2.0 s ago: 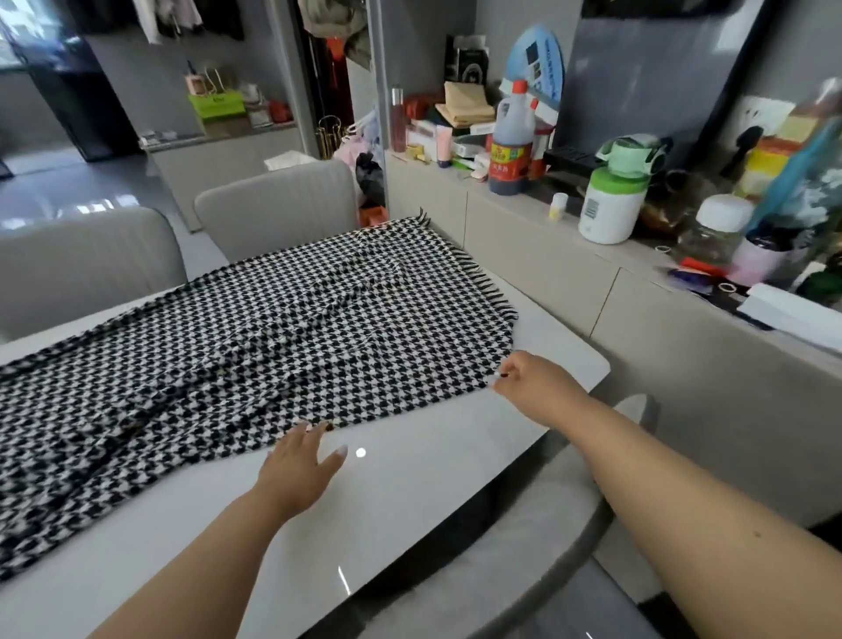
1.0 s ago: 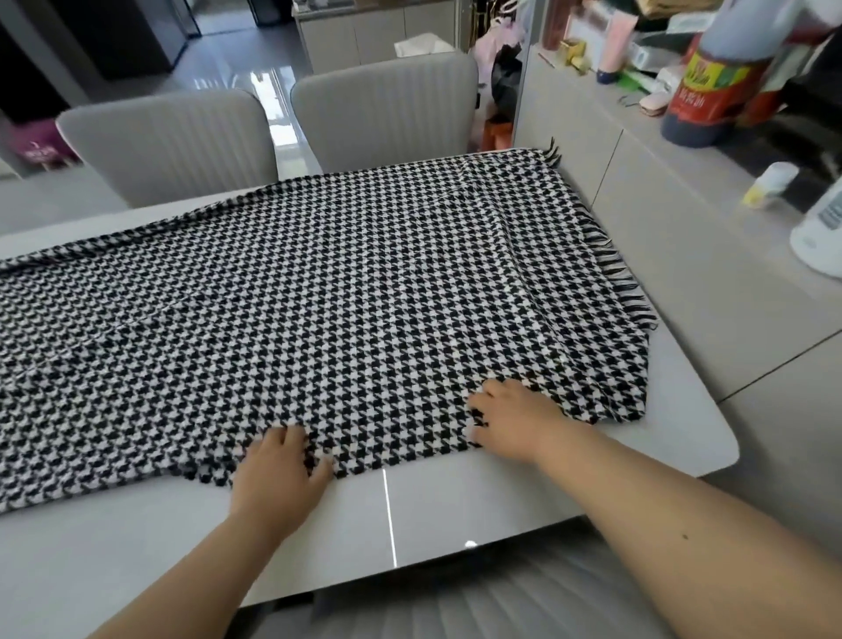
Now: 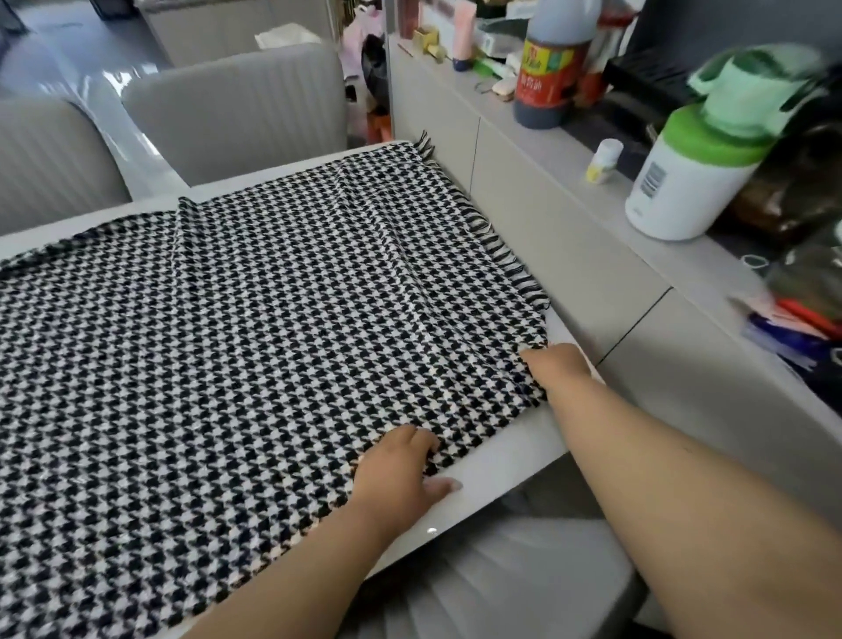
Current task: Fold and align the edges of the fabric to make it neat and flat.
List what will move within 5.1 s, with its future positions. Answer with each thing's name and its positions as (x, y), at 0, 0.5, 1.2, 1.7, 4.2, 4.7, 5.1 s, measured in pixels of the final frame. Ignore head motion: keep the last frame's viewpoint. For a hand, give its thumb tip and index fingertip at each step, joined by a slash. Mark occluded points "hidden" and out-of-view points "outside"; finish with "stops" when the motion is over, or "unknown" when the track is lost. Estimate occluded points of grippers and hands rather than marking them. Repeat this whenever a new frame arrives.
black and white houndstooth scarf: (132, 382) (161, 368) (103, 390) (46, 407) outside hidden hidden
left hand: (457, 471)/(437, 438) (451, 460)/(444, 469) (292, 404)/(244, 387) (263, 459)/(223, 436) outside unknown
right hand: (521, 351)/(538, 363) (583, 330)/(579, 308) (493, 373)/(540, 340) (427, 384)/(451, 351) outside unknown

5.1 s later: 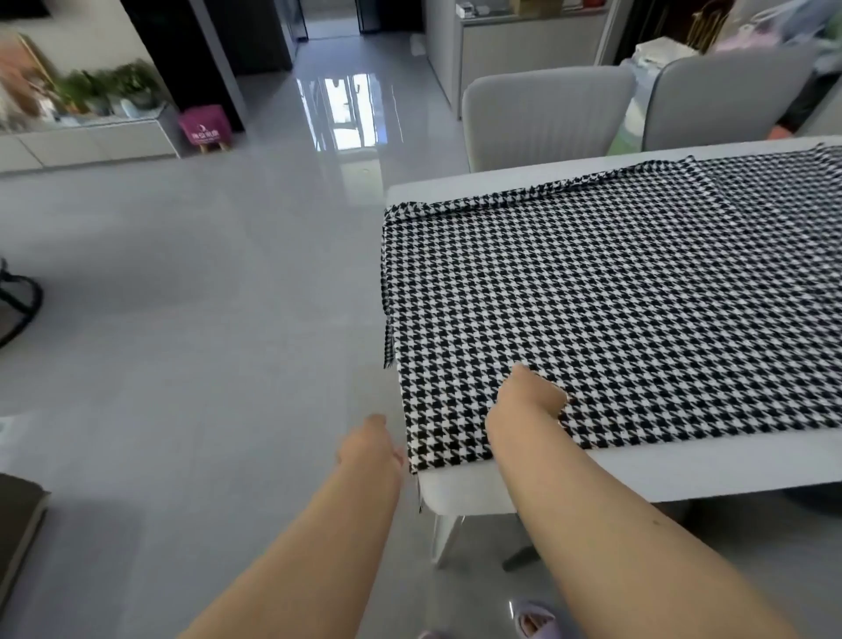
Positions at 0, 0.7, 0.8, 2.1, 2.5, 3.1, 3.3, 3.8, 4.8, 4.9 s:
black and white houndstooth scarf: hidden (619, 273) (619, 273) (619, 273) (618, 262) (611, 254) (608, 253) (619, 280) (611, 278) (602, 276)

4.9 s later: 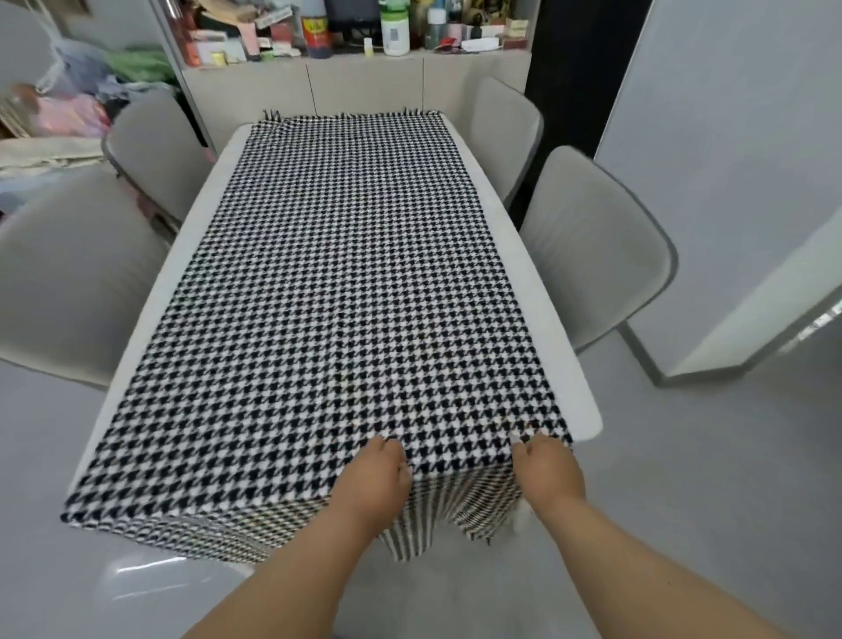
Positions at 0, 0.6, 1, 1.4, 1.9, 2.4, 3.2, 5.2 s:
black and white houndstooth scarf: (342, 283) (371, 294) (370, 351) (369, 356) (368, 340) (362, 328) (353, 331) (376, 262)
left hand: (408, 457)/(401, 461) (481, 532)/(477, 547) (526, 597)/(502, 580) (502, 571)/(492, 597) (493, 621)/outside (441, 563)/(447, 573) (354, 622)/(372, 635) (241, 302)/(228, 295)
right hand: (521, 439)/(527, 467) (523, 503)/(524, 488) (515, 569)/(508, 561) (503, 632)/(503, 616) (488, 569)/(472, 584) (453, 625)/(454, 582) (414, 549)/(424, 552) (541, 308)/(536, 282)

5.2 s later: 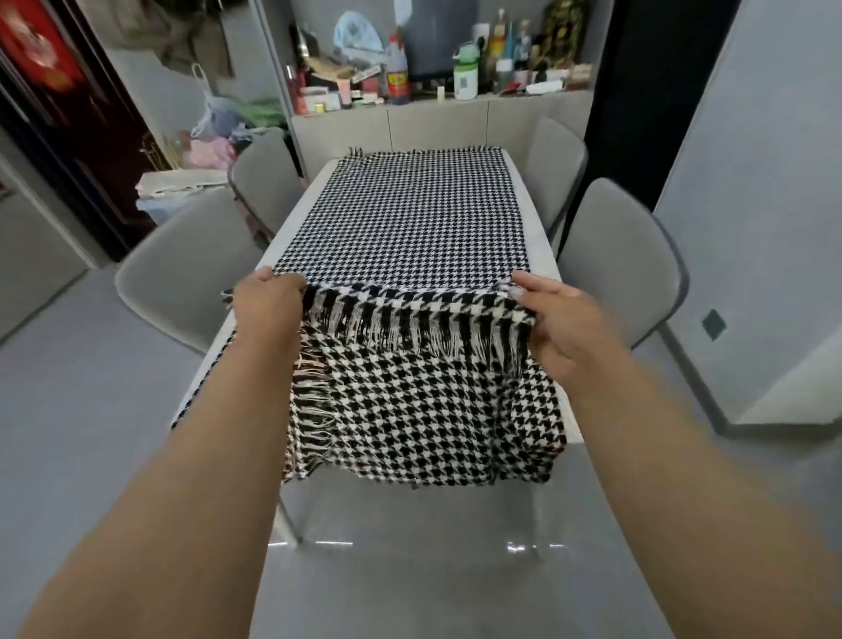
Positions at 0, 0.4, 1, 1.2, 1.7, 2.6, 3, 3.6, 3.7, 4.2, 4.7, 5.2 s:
black and white houndstooth scarf: (401, 264) (466, 293) (530, 239) (532, 223) (524, 176) (493, 138) (481, 147) (477, 158) (475, 162) (449, 154) (453, 161) (459, 165)
left hand: (294, 275)/(289, 273) (355, 134)/(344, 125) (456, 73)/(436, 82) (471, 92)/(439, 81) (458, 55)/(467, 63) (442, 51)/(427, 67) (435, 96)/(426, 110) (433, 135)/(424, 136) (438, 135)/(428, 141) (462, 154)/(455, 159) (477, 188)/(461, 196) (513, 215)/(500, 228)
right hand: (506, 297)/(503, 277) (560, 145)/(558, 123) (606, 120)/(595, 119) (598, 103)/(601, 98) (553, 99)/(545, 102) (511, 90)/(506, 90) (498, 123)/(495, 125) (493, 143)/(491, 138) (494, 147)/(489, 147) (489, 158)/(476, 157) (492, 165)/(472, 162) (504, 180)/(493, 186)

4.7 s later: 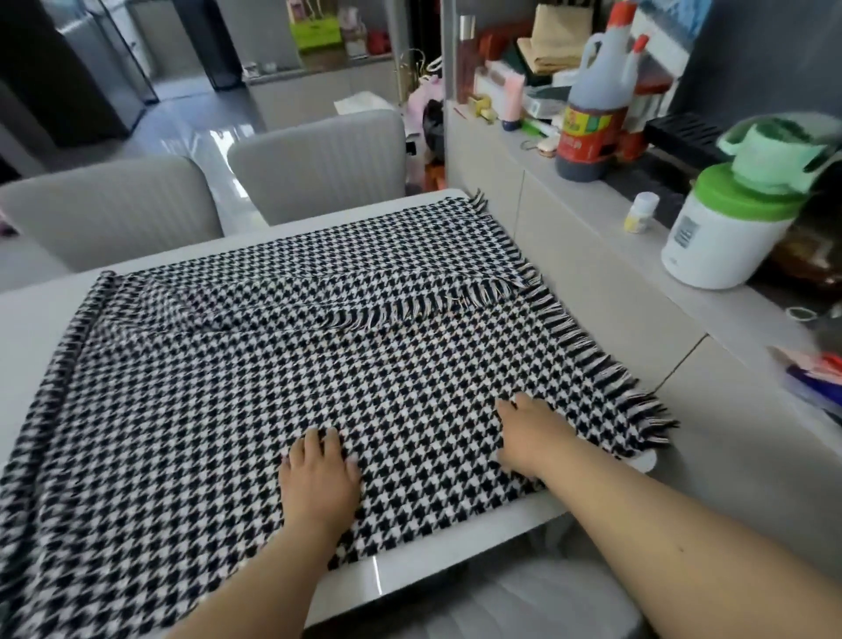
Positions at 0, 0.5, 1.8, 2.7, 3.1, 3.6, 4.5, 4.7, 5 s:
black and white houndstooth scarf: (303, 369) (304, 388) (265, 393) (304, 379) (275, 377) (231, 361) stops
left hand: (352, 451)/(329, 425) (149, 587)/(148, 560) outside outside outside outside outside outside outside
right hand: (500, 454)/(504, 400) (342, 520)/(363, 491) (97, 560)/(138, 512) (115, 544)/(137, 516) outside/(9, 486) outside outside outside outside

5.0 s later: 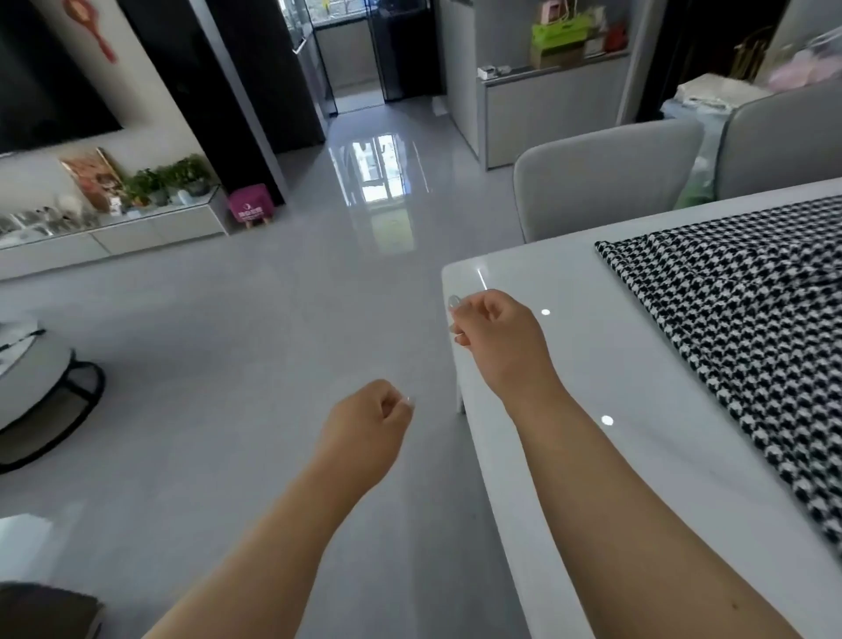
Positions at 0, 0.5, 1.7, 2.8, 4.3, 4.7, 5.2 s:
black and white houndstooth scarf: (763, 323) (763, 323) (763, 323) (763, 323) (763, 323) outside outside
left hand: (406, 391)/(397, 418) (340, 260)/(332, 279) (449, 112)/(441, 124) (656, 71)/(642, 77) outside outside outside
right hand: (452, 296)/(454, 318) (383, 208)/(383, 225) (480, 84)/(477, 94) (692, 32)/(683, 40) outside outside outside

